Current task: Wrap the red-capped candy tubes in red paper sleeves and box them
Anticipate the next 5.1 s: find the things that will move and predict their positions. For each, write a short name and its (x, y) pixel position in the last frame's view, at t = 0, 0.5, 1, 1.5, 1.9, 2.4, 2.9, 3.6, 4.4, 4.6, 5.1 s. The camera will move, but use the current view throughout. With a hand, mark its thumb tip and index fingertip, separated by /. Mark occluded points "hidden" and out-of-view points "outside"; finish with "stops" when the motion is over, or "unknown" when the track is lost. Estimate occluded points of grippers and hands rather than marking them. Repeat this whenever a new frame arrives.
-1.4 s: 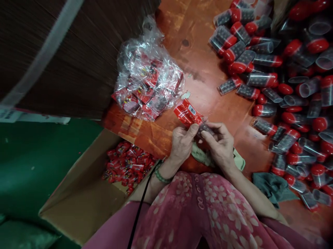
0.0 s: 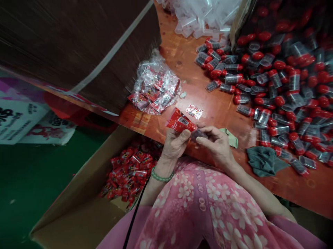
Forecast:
red-capped clear candy tube: (196, 134) (201, 125) (204, 117) (205, 115) (204, 113) (203, 114) (206, 111) (208, 110) (205, 110) (204, 111) (207, 111)
red printed sleeve: (181, 123) (187, 114) (190, 106) (192, 105) (194, 104) (194, 103) (201, 100) (204, 98) (200, 98) stops
left hand: (191, 129)/(195, 125) (201, 120)/(200, 119) (200, 108)/(201, 109) (204, 108)/(204, 110) (204, 110)/(200, 113) (198, 107)/(199, 116) (204, 107)/(204, 115) (204, 106)/(206, 113) (196, 110)/(199, 109) (195, 111)/(198, 113) (200, 113)/(202, 116)
right hand: (196, 139)/(197, 135) (200, 131)/(199, 125) (202, 123)/(201, 116) (202, 120)/(201, 113) (203, 120)/(202, 107) (202, 118)/(200, 108) (206, 113)/(206, 107) (207, 111)/(207, 105) (205, 111)/(205, 105) (204, 112)/(205, 105) (208, 112)/(208, 103)

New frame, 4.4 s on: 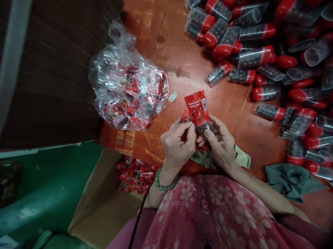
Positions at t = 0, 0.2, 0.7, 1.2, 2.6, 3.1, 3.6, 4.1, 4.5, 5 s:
red-capped clear candy tube: (205, 127) (204, 128) (210, 126) (204, 126) (197, 125) (198, 126) (195, 127) (191, 130) (190, 127) (193, 126)
red printed sleeve: (197, 108) (195, 109) (197, 110) (191, 110) (184, 110) (189, 111) (189, 112) (177, 116) (174, 115) (179, 116)
left hand: (192, 128)/(197, 126) (191, 129)/(195, 131) (198, 129)/(202, 133) (194, 119)/(199, 119) (190, 118)/(201, 114) (200, 125)/(198, 115) (197, 125)/(200, 123) (185, 124)/(194, 120) (187, 122)/(195, 119) (191, 123)/(197, 119)
right hand: (205, 131)/(205, 115) (204, 132)/(205, 117) (210, 129)/(210, 114) (205, 129)/(204, 115) (198, 133)/(198, 122) (198, 132)/(199, 125) (196, 135)/(194, 126) (189, 136)/(188, 128) (188, 134)/(188, 127) (190, 132)/(191, 126)

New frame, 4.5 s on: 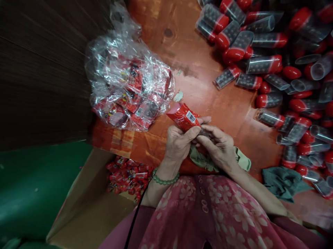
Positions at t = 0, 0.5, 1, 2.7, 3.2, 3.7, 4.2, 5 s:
red-capped clear candy tube: (200, 131) (204, 130) (201, 128) (182, 151) hidden hidden hidden hidden
red printed sleeve: (184, 117) (189, 119) (188, 115) (171, 151) hidden hidden hidden hidden
red-capped clear candy tube: (271, 118) (271, 118) (271, 118) (271, 118) (270, 119) (264, 114) (255, 121) hidden
left hand: (201, 126)/(205, 123) (204, 128)/(207, 123) (196, 127)/(197, 120) (183, 159)/(194, 152) unknown
right hand: (197, 137)/(195, 130) (200, 136)/(200, 130) (201, 136)/(199, 126) (200, 172)/(199, 154) (265, 122)/(263, 113) (263, 119)/(264, 107) (259, 123)/(269, 102) (206, 126)/(203, 128)

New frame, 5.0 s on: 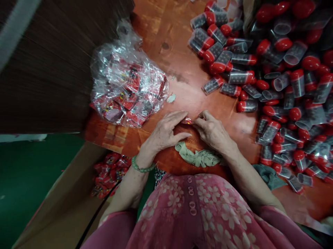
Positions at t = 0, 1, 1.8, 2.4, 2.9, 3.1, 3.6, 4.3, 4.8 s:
red-capped clear candy tube: hidden (209, 141) (200, 139) (197, 139) (190, 139) (196, 141) (200, 132) (190, 128) (187, 127)
red printed sleeve: (187, 121) (187, 143) (190, 150) (187, 146) (182, 145) (182, 145) (181, 127) (172, 120) (167, 118)
left hand: (189, 132)/(191, 118) (196, 148)/(190, 146) (196, 150)/(193, 150) (196, 150)/(196, 148) (194, 144)/(191, 146) (194, 146)/(189, 150) (183, 139)/(180, 109) (186, 130)/(187, 121) (180, 125)/(183, 118)
right hand: (194, 125)/(192, 127) (230, 104)/(220, 109) (207, 111)/(207, 118) (195, 116)/(195, 123) (195, 130)/(188, 122) (201, 144)/(194, 136) (201, 137)/(199, 129) (187, 137)/(186, 130) (184, 136)/(181, 128)

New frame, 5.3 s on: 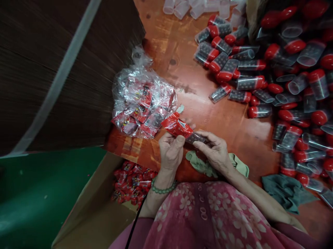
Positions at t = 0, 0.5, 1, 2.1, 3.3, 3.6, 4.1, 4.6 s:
red-capped clear candy tube: (194, 138) (196, 135) (195, 132) (196, 132) (204, 133) (202, 137) (199, 143) (196, 149)
red printed sleeve: (176, 127) (179, 123) (177, 124) (176, 124) (184, 126) (182, 130) (178, 137) (180, 142)
left hand: (186, 135)/(188, 127) (190, 130)/(187, 124) (196, 128)/(192, 125) (190, 128)/(190, 124) (202, 133)/(195, 127) (200, 136)/(198, 129) (182, 141)/(182, 129) (178, 136)/(182, 130)
right hand: (193, 143)/(191, 136) (192, 140)/(192, 134) (192, 138)/(191, 132) (194, 137)/(192, 131) (200, 137)/(196, 132) (199, 141)/(193, 135) (197, 147)/(193, 140) (195, 152)/(186, 138)

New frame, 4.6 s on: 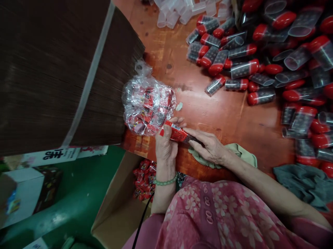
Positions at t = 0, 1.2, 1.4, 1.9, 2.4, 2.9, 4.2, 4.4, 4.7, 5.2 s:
red-capped clear candy tube: (190, 138) (191, 132) (190, 130) (192, 132) (188, 134) (189, 135) hidden hidden (184, 134) (185, 133)
red printed sleeve: (174, 133) (175, 124) (175, 122) (176, 123) (176, 123) (176, 122) (171, 131) (172, 129) (170, 126) (173, 125)
left hand: (169, 126)/(177, 123) (184, 128)/(187, 127) (183, 126)/(188, 128) (185, 127)/(185, 127) (183, 128)/(190, 127) (180, 132)/(186, 123) (188, 140)/(188, 142) (186, 139)/(190, 139) (177, 129)/(185, 131) (184, 131)/(190, 129)
right hand: (191, 142)/(180, 130) (191, 134)/(187, 119) (191, 132)/(188, 120) (189, 137)/(190, 129) (188, 133)/(189, 136) (191, 128)/(190, 141) (182, 148)/(178, 146) (181, 142)/(180, 147) (183, 140)/(187, 146) (183, 139)/(184, 144)

